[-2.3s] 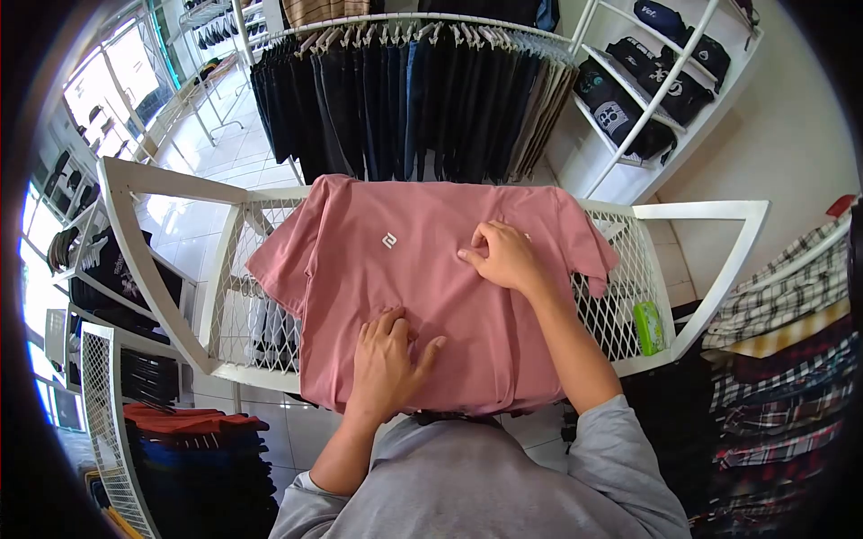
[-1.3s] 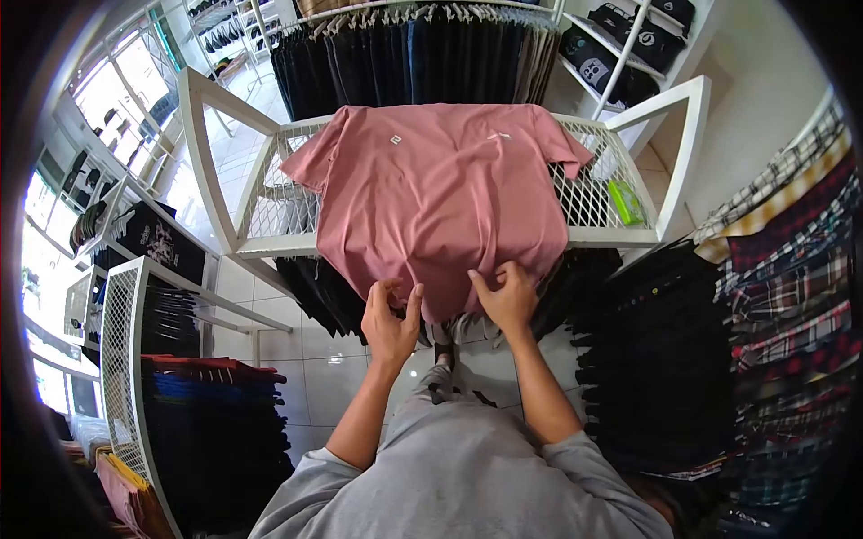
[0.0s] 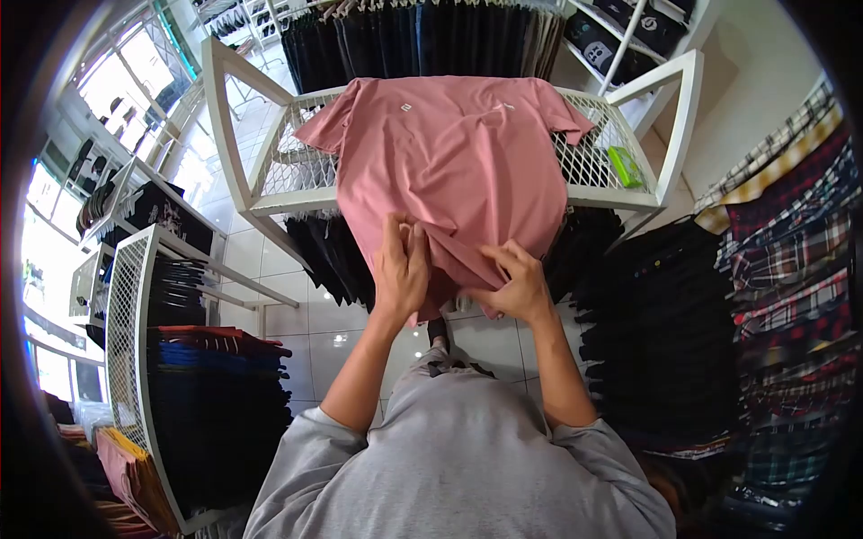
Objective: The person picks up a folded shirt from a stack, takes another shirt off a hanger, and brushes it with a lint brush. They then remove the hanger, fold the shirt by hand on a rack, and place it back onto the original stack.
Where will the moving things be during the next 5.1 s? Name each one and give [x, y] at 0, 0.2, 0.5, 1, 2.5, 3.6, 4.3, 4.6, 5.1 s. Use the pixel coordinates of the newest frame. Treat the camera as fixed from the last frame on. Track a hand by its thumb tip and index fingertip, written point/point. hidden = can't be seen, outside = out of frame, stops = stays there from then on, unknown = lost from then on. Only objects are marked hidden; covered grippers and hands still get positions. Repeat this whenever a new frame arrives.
pink T-shirt: [449, 186] [450, 173] [448, 172] [442, 155] [448, 142] stops
black clothes hanger: hidden hidden hidden [423, 179] [411, 217] [197, 316] [159, 304] [161, 299] [170, 307]
left hand: [419, 226]/[413, 228] [435, 221]/[412, 219] [369, 222]/[374, 202] [374, 130]/[365, 108] [418, 241]/[420, 237] [215, 327]/[212, 319] [173, 318]/[173, 311] [177, 312]/[174, 305] [195, 327]/[196, 321]
right hand: [471, 279]/[486, 245] [520, 242]/[512, 224] [523, 209]/[512, 199] [488, 143]/[500, 110] [436, 310]/[440, 276] [232, 318]/[230, 313] [176, 308]/[176, 304] [178, 305]/[180, 302] [208, 310]/[208, 302]

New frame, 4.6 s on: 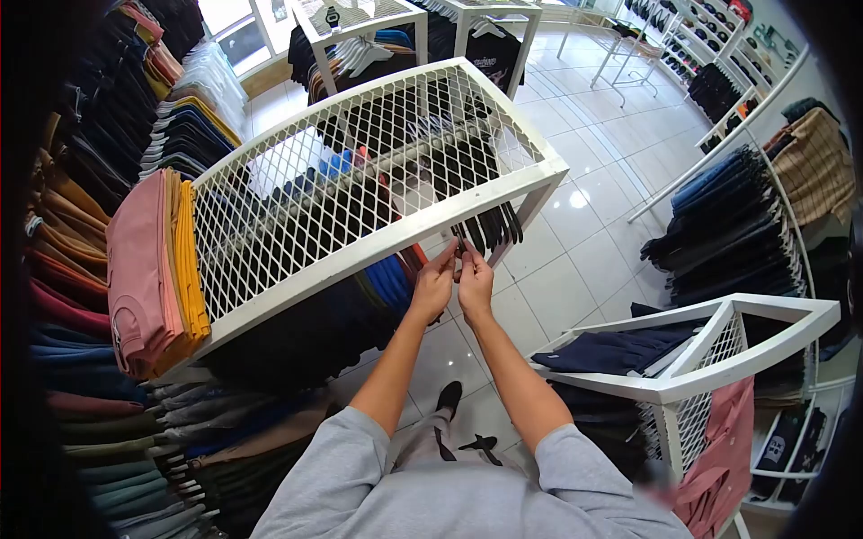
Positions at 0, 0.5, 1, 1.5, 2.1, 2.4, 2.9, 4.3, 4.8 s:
pink T-shirt: [715, 465] [715, 465] [715, 465] [696, 490] [674, 516] [691, 510] [695, 516] [716, 469] outside
black clothes hanger: [452, 212] [449, 238] hidden hidden hidden hidden hidden hidden hidden
left hand: [452, 258]/[454, 239] [454, 310]/[456, 295] [605, 441]/[609, 425] [678, 512]/[685, 497] [651, 477]/[647, 471] [672, 478]/[663, 466] [679, 492]/[671, 485] [767, 399]/[766, 396] unknown
right hand: [461, 252]/[460, 241] [482, 308]/[486, 293] [638, 468]/[644, 458] outside outside outside outside [758, 464]/[759, 463] unknown

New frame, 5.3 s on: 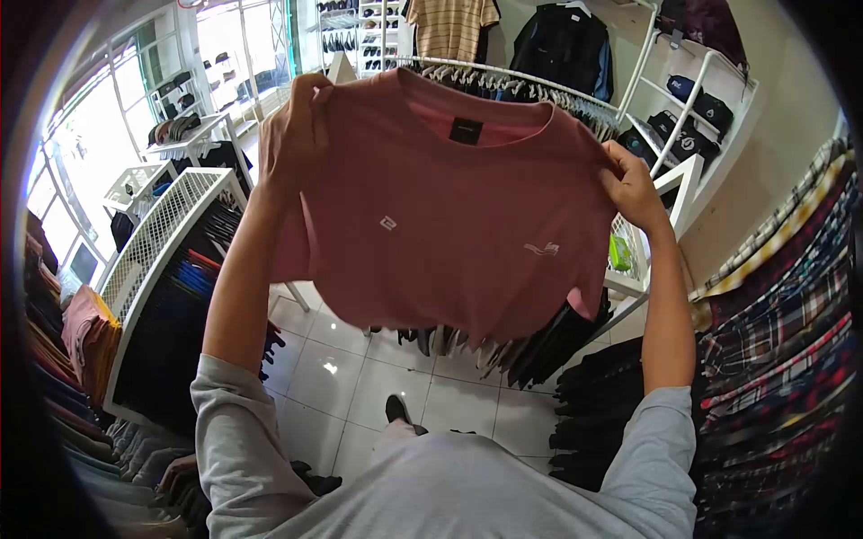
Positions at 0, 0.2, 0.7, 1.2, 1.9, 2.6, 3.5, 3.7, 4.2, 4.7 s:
pink T-shirt: [452, 222] [428, 250] [398, 298] [426, 288] [490, 298] [424, 273] [535, 292] [534, 284] [439, 257] [465, 290]
left hand: [324, 92]/[324, 84] [294, 103]/[295, 95] [244, 147]/[245, 142] [281, 159]/[279, 156] [368, 184]/[374, 173] [419, 211]/[453, 180] [590, 191]/[587, 199] [598, 185]/[593, 185] [411, 42]/[417, 37] [320, 96]/[320, 92]
right hand: [598, 169]/[595, 165] [578, 182]/[587, 178] [573, 204]/[575, 204] [572, 245]/[574, 241] [611, 352]/[597, 340] [521, 222]/[510, 208] [558, 303]/[575, 277] [524, 322]/[531, 310] [499, 352]/[502, 347] [617, 327]/[621, 325]

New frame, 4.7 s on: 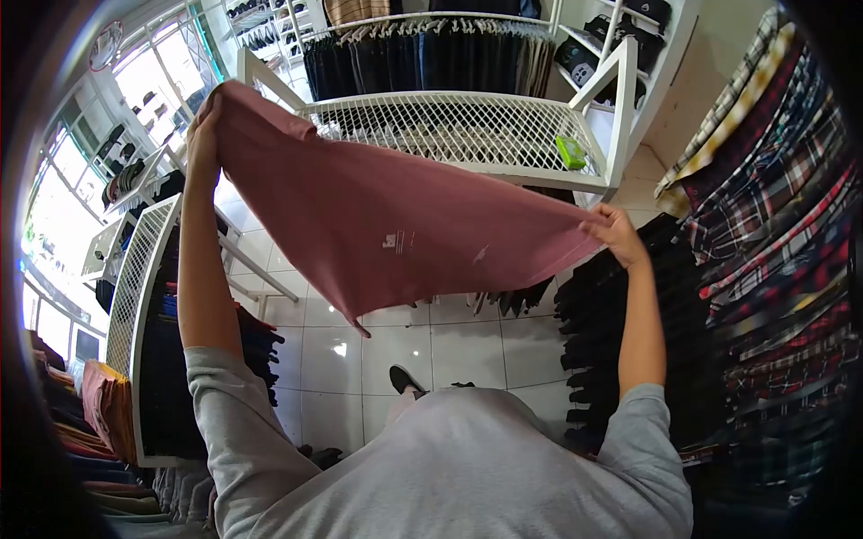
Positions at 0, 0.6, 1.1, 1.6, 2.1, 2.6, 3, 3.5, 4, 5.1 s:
pink T-shirt: [398, 222] [404, 177] [390, 72] [415, 152] [410, 137] [408, 145] [389, 143] [369, 145] stops
left hand: [217, 95]/[220, 91] [217, 110]/[218, 107] [283, 2]/[280, 1] [348, 75]/[347, 80] [328, 70]/[332, 75] [296, 118]/[303, 119] [305, 132]/[307, 132] [305, 134]/[306, 136] [316, 102]/[310, 113] [314, 114]/[307, 106]
right hand: [579, 225]/[584, 222] [618, 133]/[609, 133] [560, 19]/[561, 26] [519, 86]/[526, 93] [523, 90]/[526, 88] [534, 122]/[533, 115] [426, 114]/[428, 105] [344, 117]/[353, 106] [347, 122]/[346, 116] [356, 114]/[365, 102]

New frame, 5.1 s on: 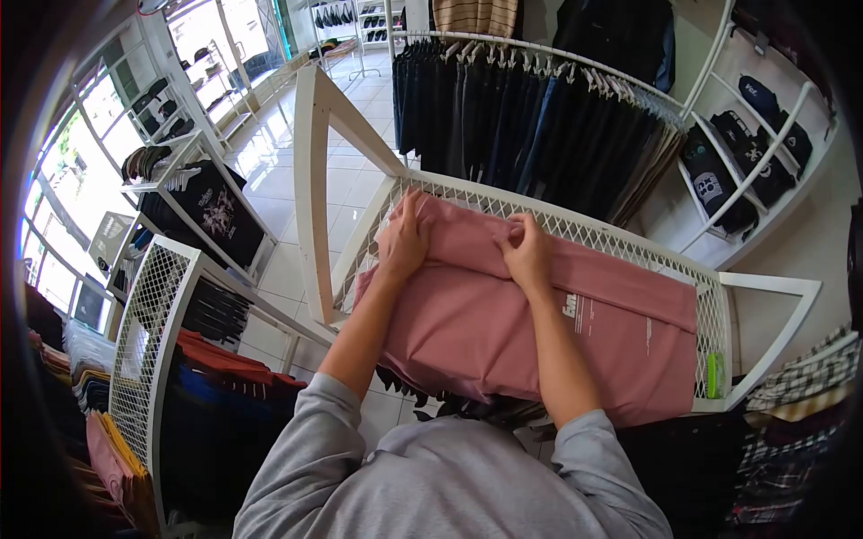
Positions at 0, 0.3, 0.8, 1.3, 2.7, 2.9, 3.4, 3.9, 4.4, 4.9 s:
pink T-shirt: [519, 313] [518, 314] [520, 310] [520, 310] [556, 341] [542, 342] [561, 389] [614, 403] [586, 323] [544, 302]
left hand: [430, 219]/[418, 196] [448, 220]/[452, 202] [454, 233]/[432, 200] [456, 232]/[431, 200] [406, 371]/[406, 366] [423, 429]/[421, 423] [369, 451]/[388, 427] [364, 375]/[401, 364] [444, 187]/[454, 206] [384, 302]/[379, 293]
right hand: [496, 238]/[513, 222] [485, 229]/[492, 215] [479, 246]/[510, 222] [484, 245]/[514, 222] [620, 420]/[630, 412] [561, 430]/[571, 420] [602, 415]/[604, 416] [692, 424]/[696, 421] [705, 327]/[713, 315] [598, 280]/[611, 261]

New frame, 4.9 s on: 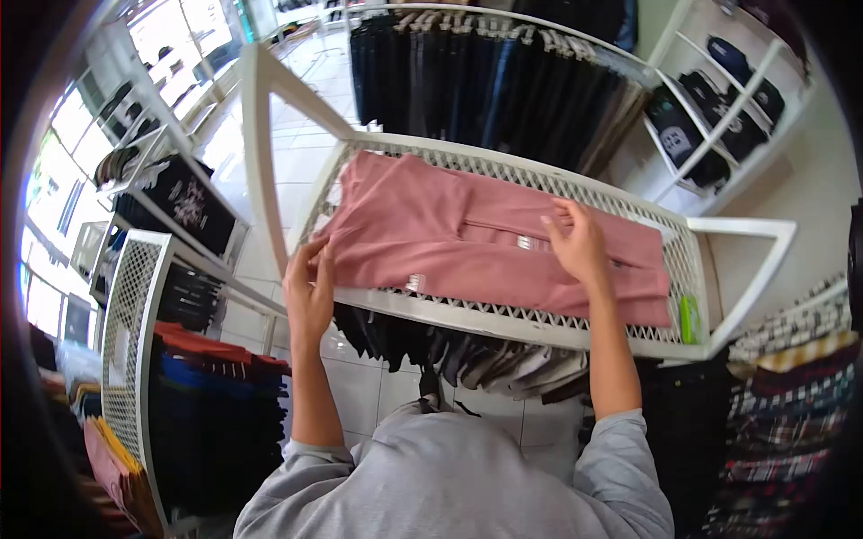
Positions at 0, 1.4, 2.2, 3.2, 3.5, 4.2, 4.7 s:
pink T-shirt: [492, 243] [468, 240] [473, 237] [478, 238] [490, 240] [491, 252] [491, 252]
left hand: [329, 250]/[326, 244] [322, 240]/[321, 241] [321, 234]/[319, 231] [403, 246]/[401, 234] [400, 228]/[392, 204] [403, 234]/[400, 210] [510, 290]/[521, 269]
right hand: [547, 217]/[559, 199] [443, 171]/[445, 168] [459, 159]/[468, 160] [429, 217]/[443, 210] [452, 188]/[462, 173] [473, 273]/[493, 237] [644, 319]/[659, 315]

